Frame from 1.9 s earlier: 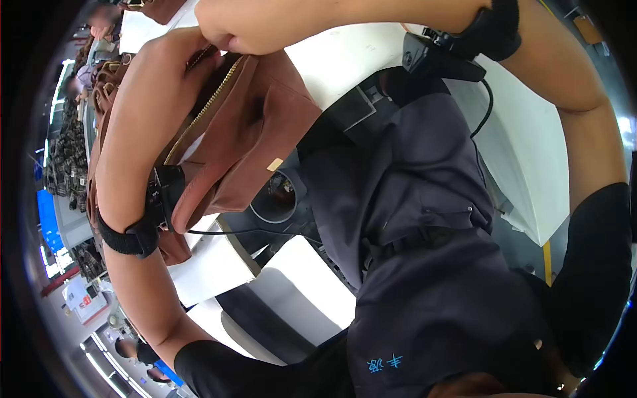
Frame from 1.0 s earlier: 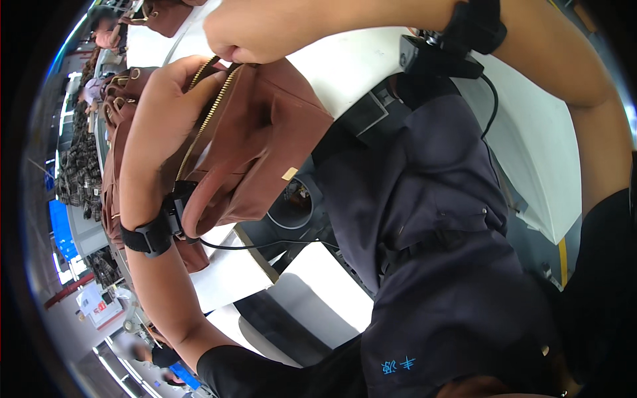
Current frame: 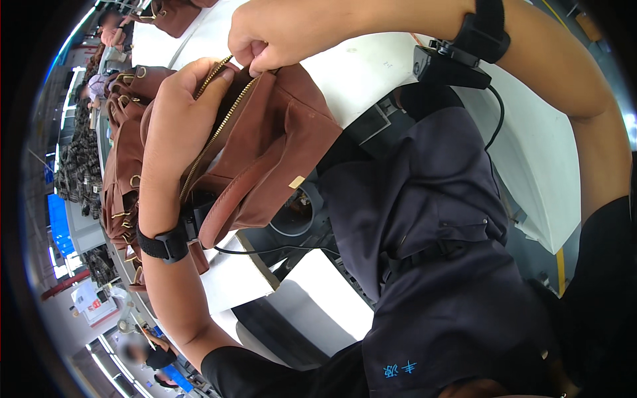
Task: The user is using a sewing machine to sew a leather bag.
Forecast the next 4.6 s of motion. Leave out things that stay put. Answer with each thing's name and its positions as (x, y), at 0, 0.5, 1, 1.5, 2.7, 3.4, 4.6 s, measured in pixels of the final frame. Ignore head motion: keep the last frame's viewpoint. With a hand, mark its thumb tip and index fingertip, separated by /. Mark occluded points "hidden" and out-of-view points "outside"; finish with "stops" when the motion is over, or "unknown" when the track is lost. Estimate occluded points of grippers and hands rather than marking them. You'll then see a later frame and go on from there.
brown leather bag with gold zipper: (255, 147) (256, 150) (260, 147) (257, 147) (258, 147) (206, 111) (225, 88)
left hand: (229, 72)/(231, 73) (243, 81)/(240, 72) (230, 80)/(232, 75) (223, 78)/(229, 75) (228, 84)/(228, 87) (165, 60)/(171, 40) (217, 126)/(223, 99)
right hand: (259, 66)/(261, 65) (255, 59)/(257, 62) (254, 60)/(255, 63) (247, 64)/(249, 63) (256, 61)/(250, 58) (225, 57)/(231, 53) (326, 74)/(304, 82)

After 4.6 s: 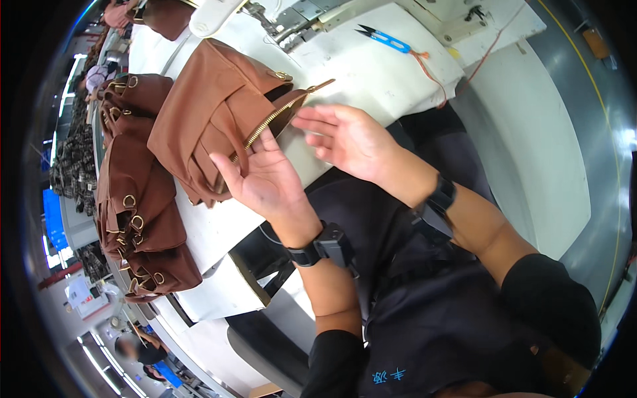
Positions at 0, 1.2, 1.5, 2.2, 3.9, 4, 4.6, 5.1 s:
brown leather bag with gold zipper: (217, 114) (240, 52) (240, 49) (203, 74) (205, 80) (203, 78) (212, 74) (217, 74)
left hand: (210, 158)/(215, 125) (192, 16)/(188, 2) (174, 12)/outside (196, 59)/(200, 45) (219, 47)/(219, 44) (218, 49)/(218, 44) (220, 48)/(221, 41) (228, 61)/(231, 52)
right hand: (325, 101)/(301, 108) (260, 14)/(270, 9) (256, 14)/(266, 8) (267, 11)/(269, 14) (267, 11)/(278, 10) (266, 13)/(277, 11) (264, 10)/(278, 15) (269, 24)/(277, 18)

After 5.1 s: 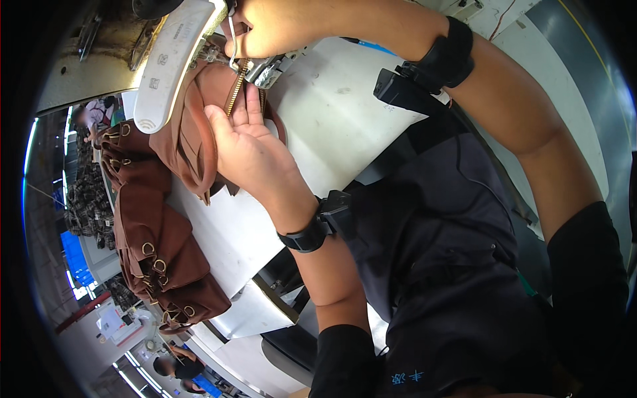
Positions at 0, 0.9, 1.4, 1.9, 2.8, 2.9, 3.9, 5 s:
brown leather bag with gold zipper: (201, 121) (200, 135) (210, 134) (204, 130) (202, 123) (200, 123) (208, 122) hidden
left hand: (208, 106)/(210, 92) (208, 96)/(211, 75) (214, 109)/(217, 81) (202, 85)/(210, 51) (205, 74)/(213, 48) (208, 77)/(217, 53) (236, 99)/(257, 100) (304, 77)/(289, 63)
right hand: (241, 55)/(249, 45) (251, 46)/(256, 45) (256, 49)/(259, 48) (268, 29)/(282, 27) (234, 28)/(253, 22) (234, 28)/(252, 22) (247, 34)/(266, 23) (212, 47)/(230, 43)

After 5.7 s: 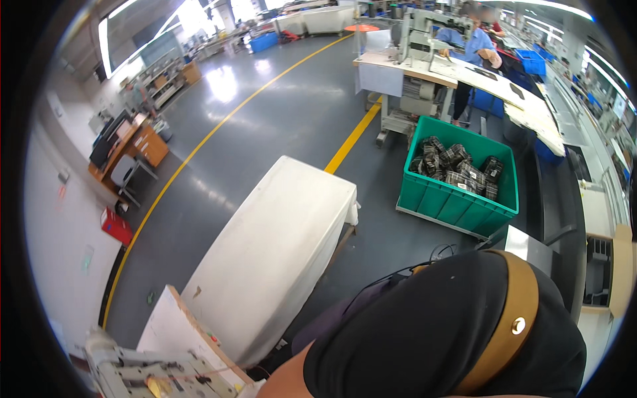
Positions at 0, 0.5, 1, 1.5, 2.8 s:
left hand: (231, 381)/(226, 383) (229, 396)/(225, 397) outside outside outside

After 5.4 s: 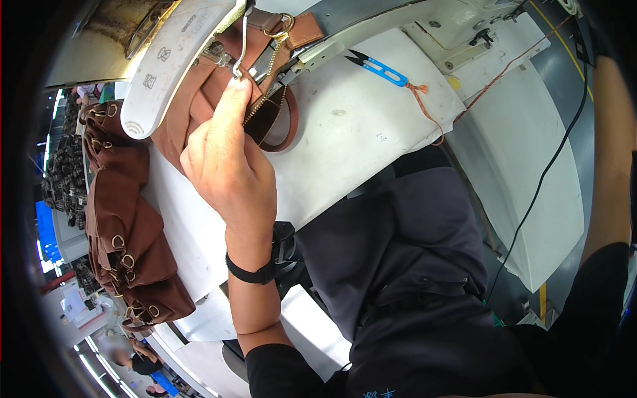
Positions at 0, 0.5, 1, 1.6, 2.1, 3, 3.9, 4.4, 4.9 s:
brown leather bag with gold zipper: (209, 104) (205, 113) (187, 128) (191, 118) (194, 121) (191, 120) (192, 121) (192, 114) (187, 121)
left hand: (236, 131)/(246, 83) (237, 132)/(240, 87) (246, 121)/(248, 81) (239, 124)/(238, 85) (242, 125)/(248, 83) (238, 126)/(238, 83) (240, 119)/(243, 89) (234, 117)/(240, 87) (230, 110)/(236, 83)

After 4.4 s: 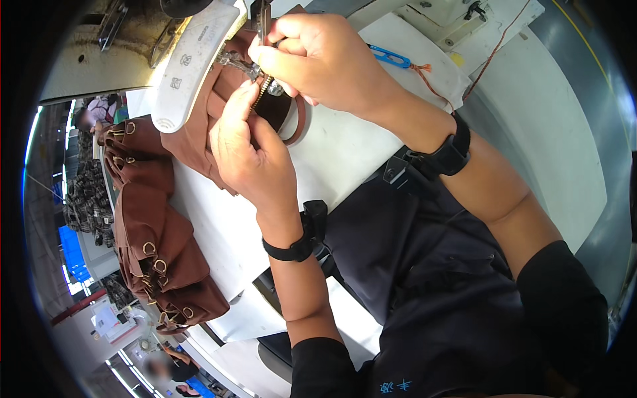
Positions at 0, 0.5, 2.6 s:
brown leather bag with gold zipper: (211, 117) (207, 124) (192, 123)
left hand: (251, 116)/(253, 88) (247, 110)/(249, 85) (250, 103)/(252, 89)

